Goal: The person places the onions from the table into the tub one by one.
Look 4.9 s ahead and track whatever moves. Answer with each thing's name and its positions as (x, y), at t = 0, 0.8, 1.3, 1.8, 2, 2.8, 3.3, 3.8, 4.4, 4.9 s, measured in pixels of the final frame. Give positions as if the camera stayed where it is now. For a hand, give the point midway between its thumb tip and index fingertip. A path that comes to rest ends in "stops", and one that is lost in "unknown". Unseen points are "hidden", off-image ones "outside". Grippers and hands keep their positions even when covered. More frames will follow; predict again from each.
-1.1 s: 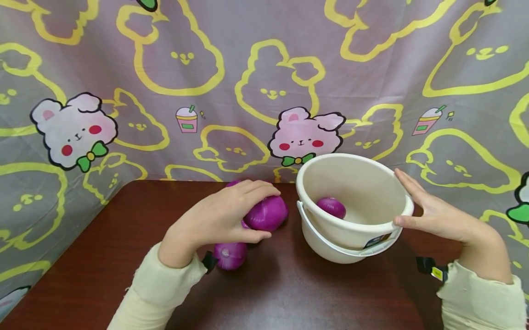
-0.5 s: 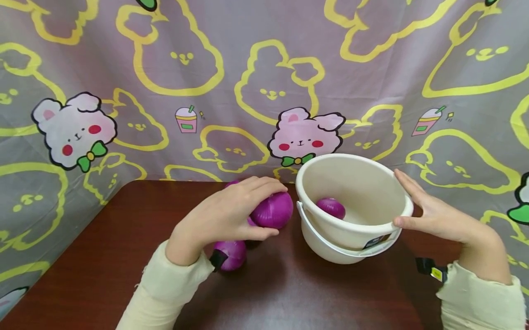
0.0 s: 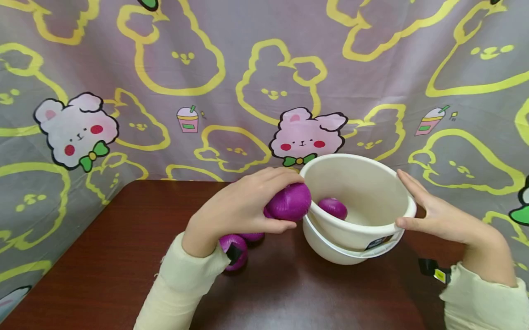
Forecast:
purple onion: (289, 202) (307, 198) (321, 196) (334, 195) (338, 195) (340, 196) hidden hidden hidden hidden
left hand: (299, 205) (318, 202) (332, 199) (346, 200) (349, 200) (349, 201) (347, 199) (342, 204) (330, 205) (311, 205)

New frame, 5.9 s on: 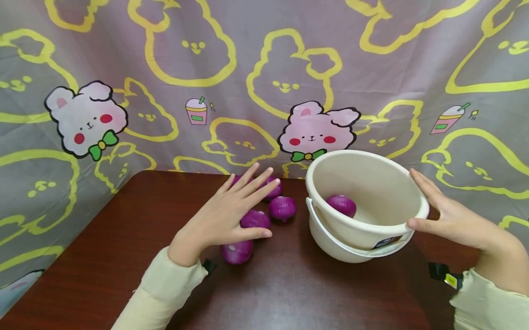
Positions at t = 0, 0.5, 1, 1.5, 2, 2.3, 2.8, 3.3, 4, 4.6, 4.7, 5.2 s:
left hand: (275, 209) (263, 214) (259, 223) (259, 235) (255, 239) (252, 244) (250, 245) (249, 248) stops

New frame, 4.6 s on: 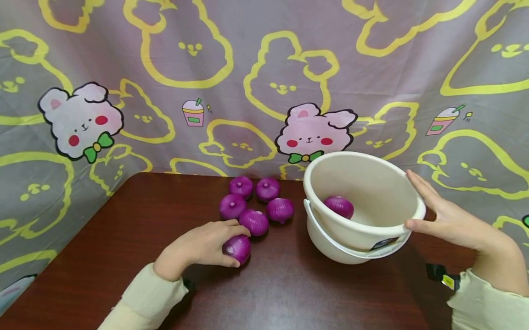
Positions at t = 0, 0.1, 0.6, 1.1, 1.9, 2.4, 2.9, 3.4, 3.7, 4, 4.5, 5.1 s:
purple onion: (236, 249) (236, 249) (236, 247) (234, 245) (230, 233) (230, 230) (234, 226) (237, 219) (237, 215) (237, 212) (239, 205) (241, 202)
left hand: (244, 252) (244, 252) (243, 250) (242, 248) (238, 234) (240, 232) (244, 228) (247, 221) (247, 218) (247, 213) (249, 207) (252, 204)

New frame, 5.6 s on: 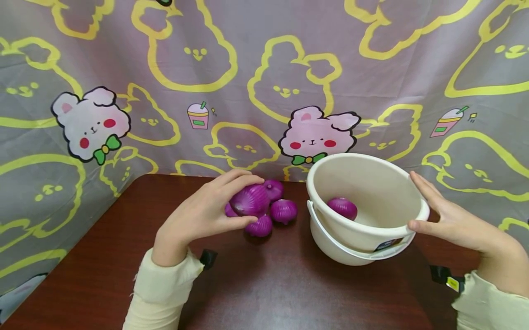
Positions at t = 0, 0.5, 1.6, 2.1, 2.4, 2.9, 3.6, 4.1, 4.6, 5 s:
purple onion: (250, 201) (258, 199) (280, 201) (286, 199) (294, 198) (305, 195) (323, 185) (341, 190) (345, 193) (350, 199)
left hand: (260, 202) (267, 201) (292, 204) (298, 201) (306, 200) (317, 198) (334, 190) (351, 192) (357, 197) (360, 201)

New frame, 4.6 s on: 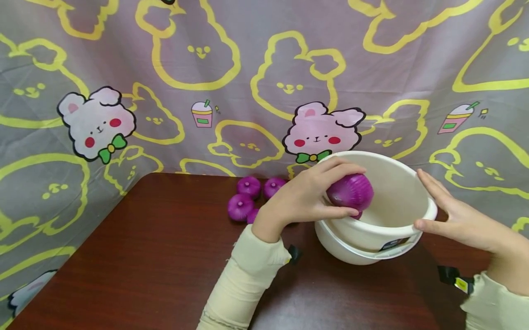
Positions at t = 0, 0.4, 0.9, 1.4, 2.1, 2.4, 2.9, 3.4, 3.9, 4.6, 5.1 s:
purple onion: (350, 191) (354, 196) (376, 223) stops
left hand: (362, 194) (364, 199) (360, 204) (337, 189) (318, 173) (303, 168) (293, 173) (287, 181) (283, 186) (278, 195) (277, 200)

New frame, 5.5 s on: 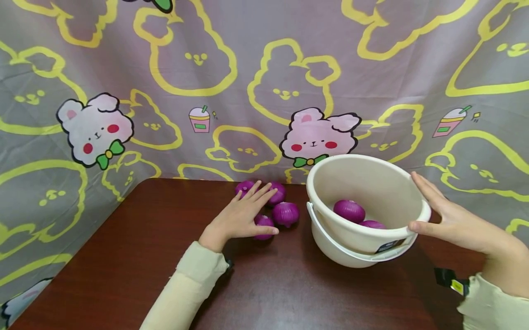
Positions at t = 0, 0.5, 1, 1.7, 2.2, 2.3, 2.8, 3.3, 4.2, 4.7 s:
purple onion: (262, 227) (262, 227) (262, 227) (262, 228) (260, 227) (260, 227) (258, 223) (255, 219) (251, 215) (248, 214)
left hand: (276, 210) (276, 216) (274, 221) (269, 231) (268, 230) (268, 229) (265, 225) (262, 221) (258, 218) (257, 217)

